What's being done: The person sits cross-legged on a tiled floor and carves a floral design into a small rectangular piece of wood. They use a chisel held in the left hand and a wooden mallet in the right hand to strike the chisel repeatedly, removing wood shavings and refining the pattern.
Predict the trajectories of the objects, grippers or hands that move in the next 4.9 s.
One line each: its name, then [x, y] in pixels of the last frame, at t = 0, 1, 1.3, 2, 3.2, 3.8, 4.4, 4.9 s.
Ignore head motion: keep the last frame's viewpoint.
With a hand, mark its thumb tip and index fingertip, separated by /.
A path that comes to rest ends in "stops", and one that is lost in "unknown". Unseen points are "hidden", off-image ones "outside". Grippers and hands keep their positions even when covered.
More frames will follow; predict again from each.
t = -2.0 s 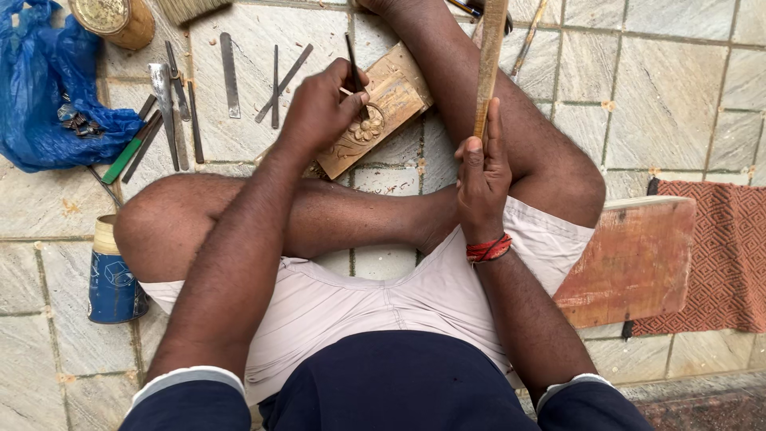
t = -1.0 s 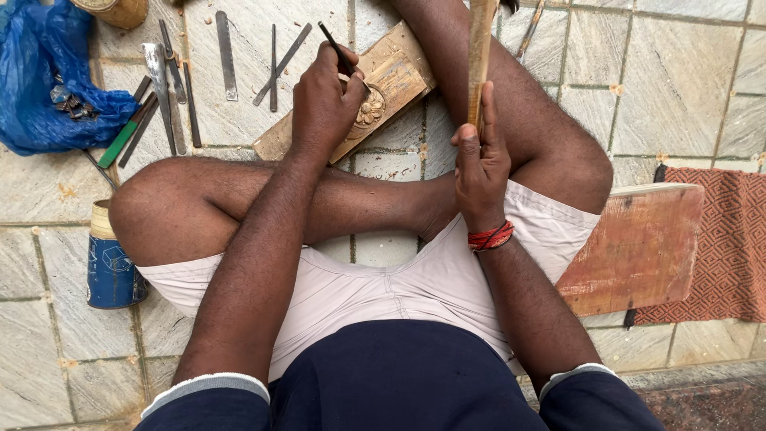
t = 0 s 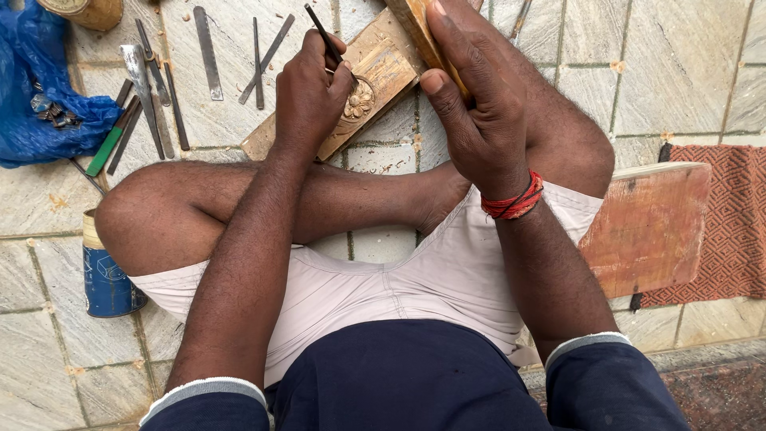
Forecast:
thin dark metal chisel: [329, 44] [341, 52] [337, 45] [332, 49] [306, 68] [413, 79] [396, 66] [390, 62]
long flat wooden mallet: [418, 22] [354, 19] [355, 11] [370, 4] [340, 15] outside outside outside
left hand: [347, 62]/[338, 49] [352, 65]/[341, 54] [352, 65]/[342, 55] [346, 70]/[337, 55] [311, 62]/[321, 62] [432, 81]/[441, 82] [420, 44]/[424, 51] [411, 34]/[420, 45]
right hand: [425, 81]/[438, 21] [394, 86]/[390, 35] [400, 76]/[400, 29] [399, 68]/[403, 8] [423, 107]/[430, 50] [493, 97]/[495, 65] [487, 90]/[494, 60] [484, 96]/[501, 58]

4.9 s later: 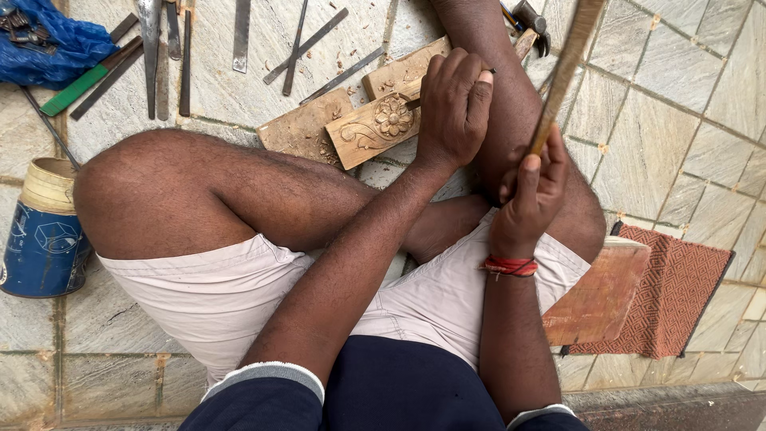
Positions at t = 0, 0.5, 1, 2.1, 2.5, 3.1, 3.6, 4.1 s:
thin dark metal chisel: [449, 90] [456, 93] [456, 101] [460, 103] [461, 105] [452, 117] stops
long flat wooden mallet: [565, 66] [522, 72] [581, 75] [574, 80] [582, 83] [530, 79] [585, 105] [526, 102]
left hand: [484, 74]/[483, 85] [492, 87]/[490, 91] [494, 96]/[489, 100] [498, 102]/[491, 108] [496, 103]/[491, 110] [490, 126]/[477, 128] [473, 129]/[469, 129] [469, 122]/[468, 121]
right hand: [535, 158]/[553, 126] [498, 160]/[525, 121] [528, 158]/[564, 123] [529, 168]/[564, 135] [527, 176]/[559, 143] [489, 183]/[519, 148] [515, 203]/[546, 169] [500, 209]/[547, 180]

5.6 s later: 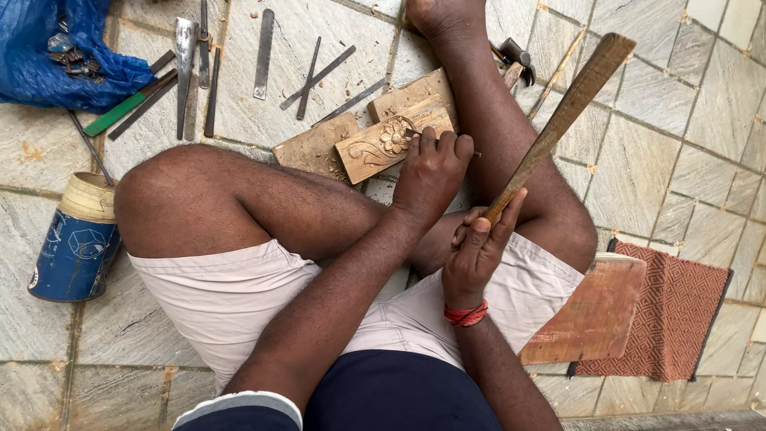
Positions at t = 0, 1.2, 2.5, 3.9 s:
thin dark metal chisel: [442, 142] [436, 150] [362, 92] [390, 86]
long flat wooden mallet: [554, 129] [545, 137] [546, 136] [447, 51]
left hand: [460, 148]/[451, 144] [448, 157]/[445, 154] [380, 104]/[381, 90] [401, 107]/[398, 104]
right hand: [484, 221]/[521, 192] [471, 222]/[510, 193] [484, 213]/[518, 188] [455, 134]/[468, 85]

